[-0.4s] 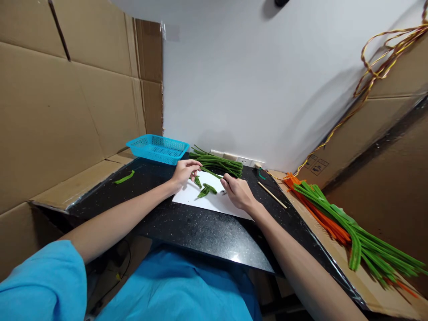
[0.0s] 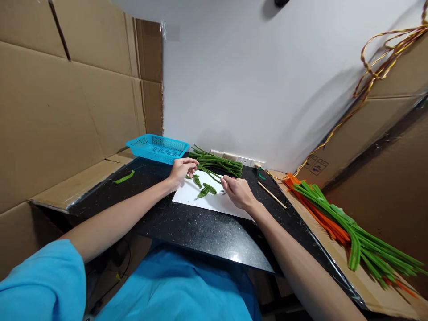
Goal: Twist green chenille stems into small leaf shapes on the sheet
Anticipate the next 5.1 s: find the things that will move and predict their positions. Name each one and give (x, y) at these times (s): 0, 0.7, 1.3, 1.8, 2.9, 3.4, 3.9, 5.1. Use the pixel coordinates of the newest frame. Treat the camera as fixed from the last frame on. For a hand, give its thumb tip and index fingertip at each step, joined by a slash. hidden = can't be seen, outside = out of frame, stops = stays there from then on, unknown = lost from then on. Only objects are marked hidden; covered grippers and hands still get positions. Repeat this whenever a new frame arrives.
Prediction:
green chenille stem piece: (211, 174) (211, 174) (211, 174) (212, 175) (209, 175) (211, 174) (209, 178) (218, 179)
left hand: (196, 165)/(199, 164) (197, 166)/(199, 165) (197, 166)/(198, 166) (197, 167)/(199, 166) (214, 175)/(213, 177) (206, 162)/(208, 168) (206, 162)/(205, 168) (218, 184)/(218, 181)

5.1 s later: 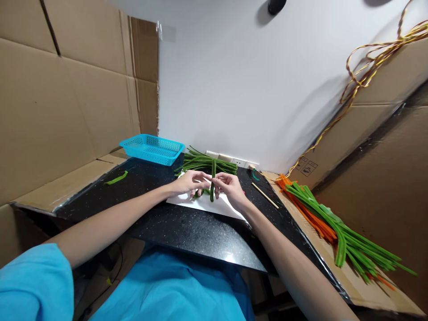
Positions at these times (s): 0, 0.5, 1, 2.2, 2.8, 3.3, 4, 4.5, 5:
left hand: (213, 185)/(213, 182) (213, 183)/(210, 189) (214, 186)/(208, 193) (214, 182)/(209, 188) (212, 176)/(207, 184) (212, 179)/(209, 185) (211, 180)/(212, 179) (211, 184)/(214, 183) (210, 177)/(209, 180)

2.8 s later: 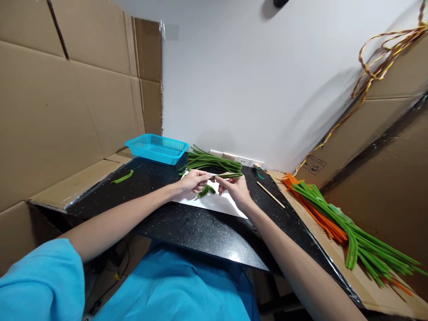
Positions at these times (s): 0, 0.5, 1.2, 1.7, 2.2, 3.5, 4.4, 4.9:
green chenille stem piece: (219, 176) (219, 180) (218, 177) (219, 178) (216, 176) (214, 179) (216, 183) (214, 183)

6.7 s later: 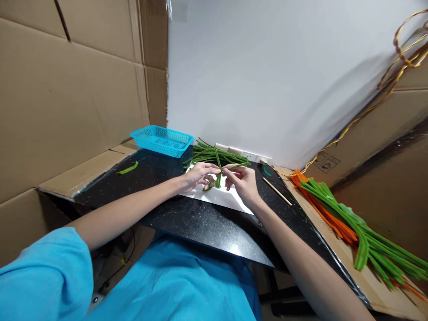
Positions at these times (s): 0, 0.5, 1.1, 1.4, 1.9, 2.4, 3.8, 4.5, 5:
green chenille stem piece: (221, 169) (221, 169) (224, 178) (225, 180) (226, 174) (224, 167) (235, 195) (239, 163) (228, 165)
left hand: (223, 171)/(221, 172) (224, 168)/(218, 174) (228, 177)/(221, 184) (227, 178)/(217, 185) (228, 174)/(221, 177) (225, 172)/(221, 171) (233, 198)/(231, 207) (225, 173)/(231, 176) (225, 170)/(223, 174)
right hand: (224, 170)/(222, 170) (223, 172)/(224, 170) (223, 183)/(224, 179) (224, 185)/(225, 181) (224, 177)/(229, 179) (224, 167)/(231, 174) (235, 192)/(236, 203) (237, 168)/(237, 179) (228, 169)/(228, 175)

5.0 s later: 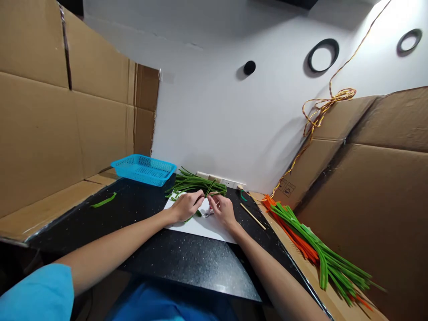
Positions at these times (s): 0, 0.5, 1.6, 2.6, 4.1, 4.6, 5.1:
right hand: (207, 199)/(207, 204) (207, 200)/(206, 207) (213, 193)/(215, 196) (213, 194)/(210, 195) (211, 198)/(208, 198) (211, 202)/(209, 202) (204, 201)/(206, 204)

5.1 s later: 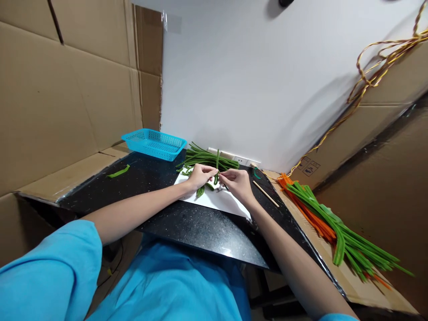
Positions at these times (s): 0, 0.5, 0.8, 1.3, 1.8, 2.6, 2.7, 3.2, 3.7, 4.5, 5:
green chenille stem piece: (217, 171) (216, 171) (216, 172) (215, 169) (216, 168) (218, 170) (217, 171) (219, 178) (227, 176) (225, 177) (221, 176)
left hand: (221, 170)/(219, 176) (220, 169)/(218, 170) (219, 168)/(217, 169) (219, 169)/(216, 168) (218, 168)/(215, 168) (218, 166)/(214, 166) (218, 165)/(214, 167) (225, 173)/(219, 175) (224, 169)/(218, 171) (228, 181)/(223, 182) (227, 176)/(223, 180)
right hand: (217, 174)/(218, 177) (216, 175)/(218, 178) (216, 175)/(217, 178) (222, 168)/(220, 171) (218, 173)/(216, 177) (217, 174)/(217, 171) (225, 168)/(219, 169) (217, 179)/(215, 182) (227, 171)/(226, 175) (226, 168)/(224, 171) (223, 170)/(220, 172)

